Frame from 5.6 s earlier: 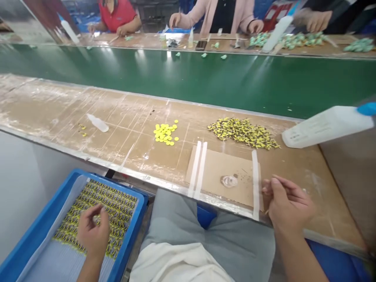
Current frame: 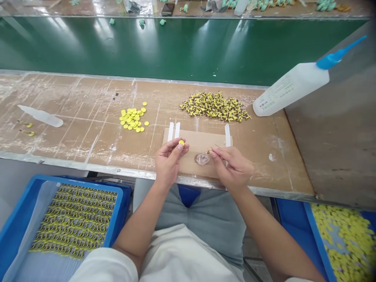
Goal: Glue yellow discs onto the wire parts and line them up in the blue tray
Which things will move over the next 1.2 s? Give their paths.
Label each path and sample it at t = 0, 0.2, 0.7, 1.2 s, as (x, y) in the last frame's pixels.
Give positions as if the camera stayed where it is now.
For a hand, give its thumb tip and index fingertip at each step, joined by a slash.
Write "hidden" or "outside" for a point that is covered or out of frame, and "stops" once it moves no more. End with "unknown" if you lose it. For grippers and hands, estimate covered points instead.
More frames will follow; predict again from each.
right hand: (213, 155)/(213, 150) (210, 155)/(209, 151) (208, 156)/(206, 153) (212, 155)/(210, 150)

